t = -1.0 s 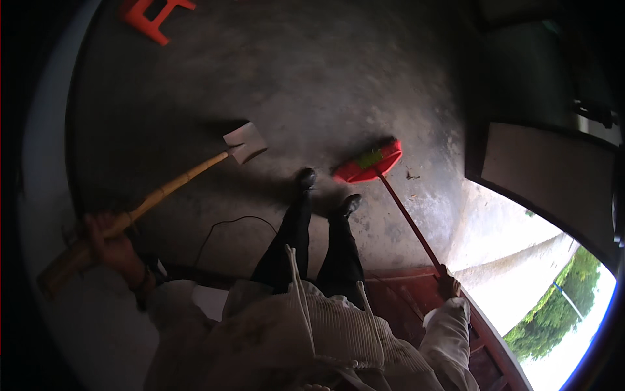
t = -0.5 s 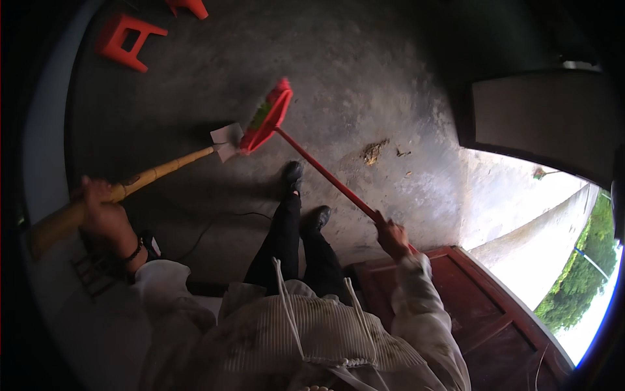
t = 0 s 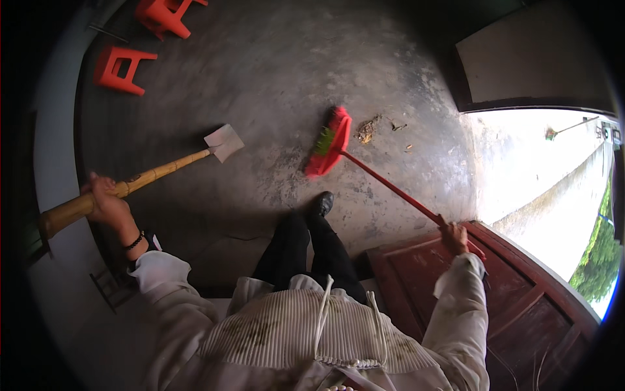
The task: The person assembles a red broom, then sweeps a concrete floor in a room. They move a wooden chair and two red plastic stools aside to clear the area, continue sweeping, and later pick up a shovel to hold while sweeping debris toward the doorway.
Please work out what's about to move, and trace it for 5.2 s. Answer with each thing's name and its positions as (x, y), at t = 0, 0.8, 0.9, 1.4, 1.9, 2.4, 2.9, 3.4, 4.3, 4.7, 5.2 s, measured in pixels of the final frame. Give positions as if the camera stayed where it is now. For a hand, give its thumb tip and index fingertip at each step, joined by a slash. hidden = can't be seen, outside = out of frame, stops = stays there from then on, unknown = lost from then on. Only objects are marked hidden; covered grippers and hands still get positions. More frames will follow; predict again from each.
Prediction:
red broom with green bristles: (371, 172) (360, 194) (374, 185) (410, 95) (384, 179) (449, 156) (402, 188) (433, 217) (433, 249) (410, 262) (399, 250)
shovel with bamboo handle: (156, 173) (153, 180) (153, 176) (163, 163) (148, 160) (164, 162) (156, 163) (169, 160) (256, 155) (252, 216) (233, 188)
small pile of dry leaf debris: (369, 129) (369, 129) (369, 129) (369, 129) (372, 141) (376, 139) (376, 139) (376, 139) (376, 139) (376, 139) (382, 146)
left hand: (96, 173)/(98, 186) (101, 171)/(101, 183) (99, 171)/(100, 183) (93, 167)/(95, 180) (93, 162)/(96, 174) (91, 155)/(94, 167) (93, 152)/(96, 164) (78, 164)/(83, 173) (182, 111)/(181, 118) (166, 247)/(185, 220) (147, 255)/(145, 242)
right hand: (441, 230)/(441, 215) (423, 246)/(425, 235) (432, 248)/(435, 239) (413, 173)/(419, 165) (376, 276)/(382, 269) (408, 207)/(416, 203) (365, 268)/(377, 257) (388, 271)/(393, 265) (377, 307)/(386, 296) (392, 300)/(391, 299) (376, 303)/(378, 296)

